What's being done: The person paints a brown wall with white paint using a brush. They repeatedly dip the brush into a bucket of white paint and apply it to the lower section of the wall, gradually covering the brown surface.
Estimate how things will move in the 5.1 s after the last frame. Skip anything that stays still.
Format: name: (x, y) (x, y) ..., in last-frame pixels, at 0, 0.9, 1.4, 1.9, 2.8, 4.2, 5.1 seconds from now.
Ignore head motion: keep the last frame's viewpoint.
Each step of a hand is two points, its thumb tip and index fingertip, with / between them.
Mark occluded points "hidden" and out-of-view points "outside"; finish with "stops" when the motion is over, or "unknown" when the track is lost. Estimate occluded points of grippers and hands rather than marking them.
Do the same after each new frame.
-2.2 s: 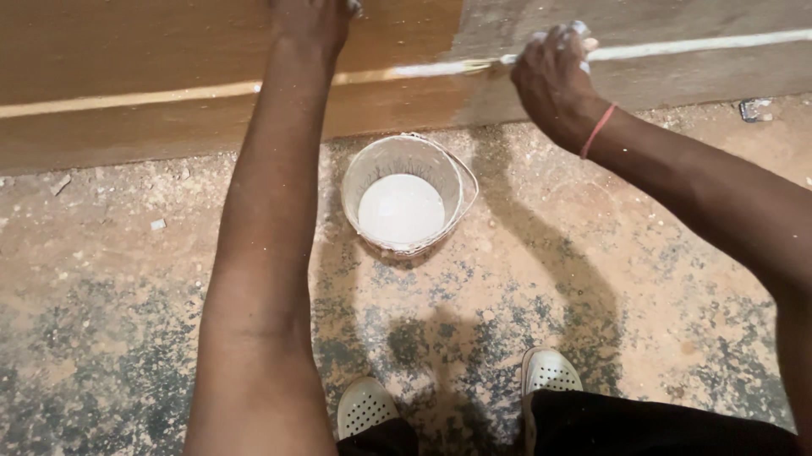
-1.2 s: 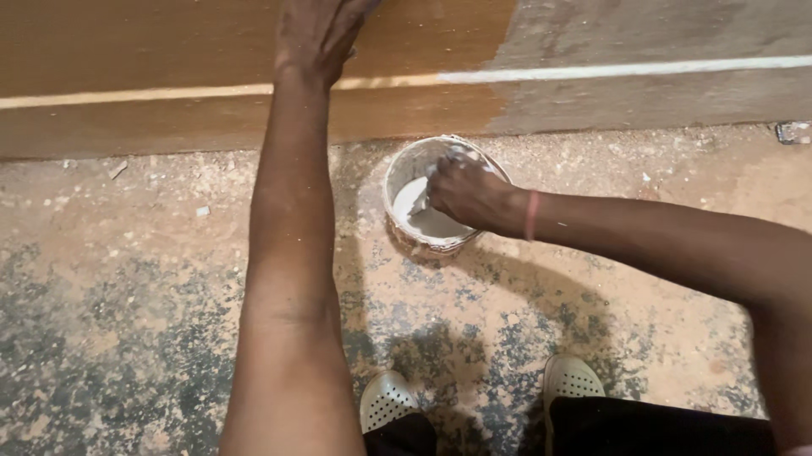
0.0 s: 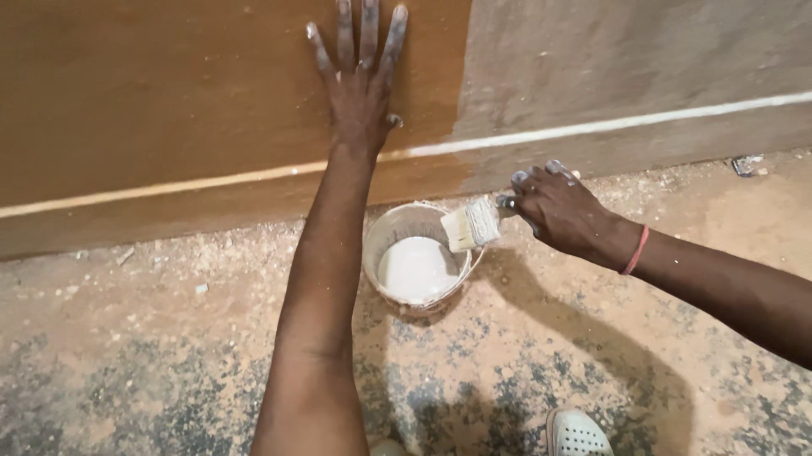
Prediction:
wide paintbrush with pale handle: (490, 215) (510, 226) (518, 71) outside (474, 54) (460, 165) (456, 146)
left hand: (401, 121)/(398, 11) (402, 120)/(397, 11) (397, 120)/(391, 12) (397, 115)/(395, 9) (362, 100)/(394, 13) (346, 92)/(395, 14) (360, 95)/(398, 18)
right hand: (530, 209)/(516, 204) (530, 229)/(539, 236) (525, 110)/(508, 112) outside (471, 116)/(495, 84) (465, 194)/(469, 176) (464, 177)/(466, 161)

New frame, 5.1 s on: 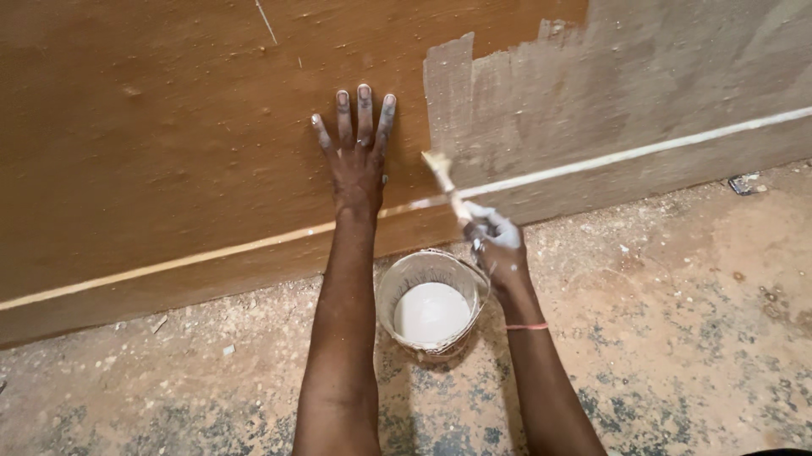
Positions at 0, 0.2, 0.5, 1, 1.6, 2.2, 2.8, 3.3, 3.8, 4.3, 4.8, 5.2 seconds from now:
wide paintbrush with pale handle: (452, 194) (467, 173) (554, 140) (521, 125) (456, 137) (539, 97) (630, 61) (496, 90) (526, 88) (596, 90) (468, 132) (583, 111)
left hand: (364, 161)/(388, 98) (366, 165)/(388, 97) (375, 169)/(388, 97) (382, 176)/(387, 97) (372, 168)/(387, 98) (385, 177)/(387, 99) stops
right hand: (462, 220)/(463, 206) (485, 205)/(486, 196) (538, 172)/(541, 164) (546, 163)/(536, 152) (492, 157)/(482, 150) (536, 133)/(540, 120) (601, 102)/(601, 101) (531, 123)/(512, 125) (527, 123)/(533, 110) (592, 116)/(587, 116) (498, 163)/(493, 151) (567, 152)/(569, 148)

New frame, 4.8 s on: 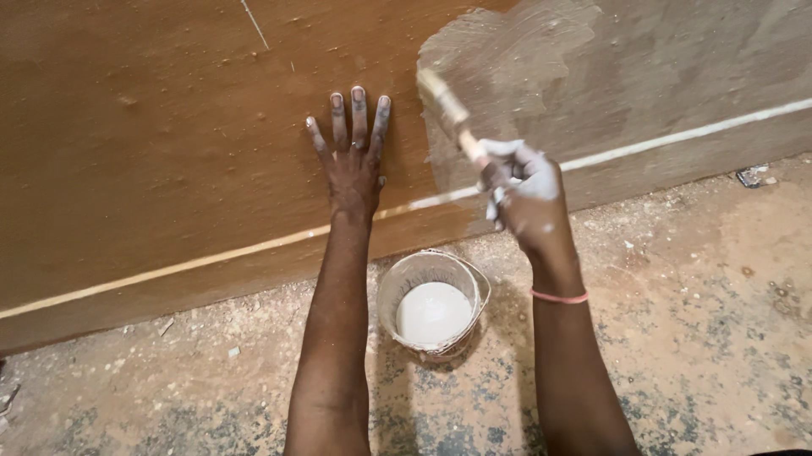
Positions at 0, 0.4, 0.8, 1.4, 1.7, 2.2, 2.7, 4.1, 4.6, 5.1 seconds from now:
wide paintbrush with pale handle: (462, 132) (578, 106) (461, 157) (513, 161) (493, 159) (509, 182) (560, 179) (516, 203) (465, 216) (473, 102)
right hand: (493, 162)/(488, 150) (564, 148)/(566, 144) (492, 185)/(487, 179) (518, 195)/(523, 174) (514, 189)/(513, 185) (513, 210)/(519, 196) (557, 203)/(559, 202) (533, 221)/(530, 218) (489, 245)/(490, 227) (493, 148)/(485, 140)

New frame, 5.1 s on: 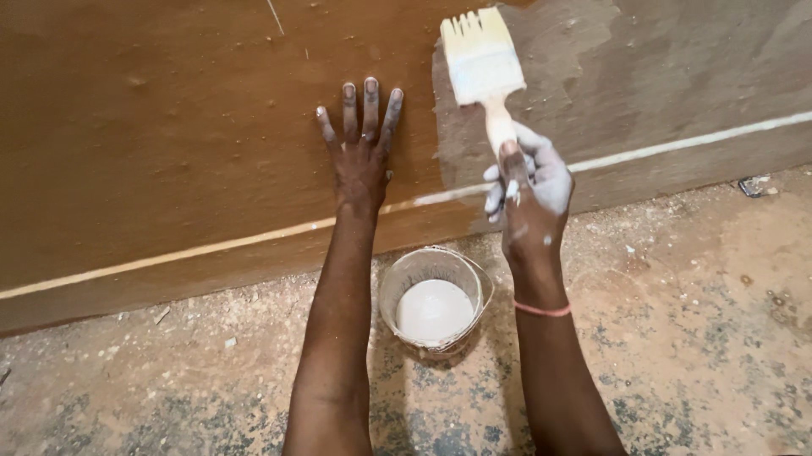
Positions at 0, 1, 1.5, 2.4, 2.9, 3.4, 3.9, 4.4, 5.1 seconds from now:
wide paintbrush with pale handle: (491, 96) (476, 136) (482, 194) (481, 79) (474, 91) (508, 78) (493, 67) (433, 87) (485, 83)
right hand: (509, 144)/(500, 136) (491, 171)/(489, 165) (496, 217)/(495, 212) (504, 119)/(498, 116) (507, 131)/(500, 131) (518, 122)/(520, 115) (497, 129)/(503, 113) (480, 130)/(475, 129) (494, 141)/(500, 145)

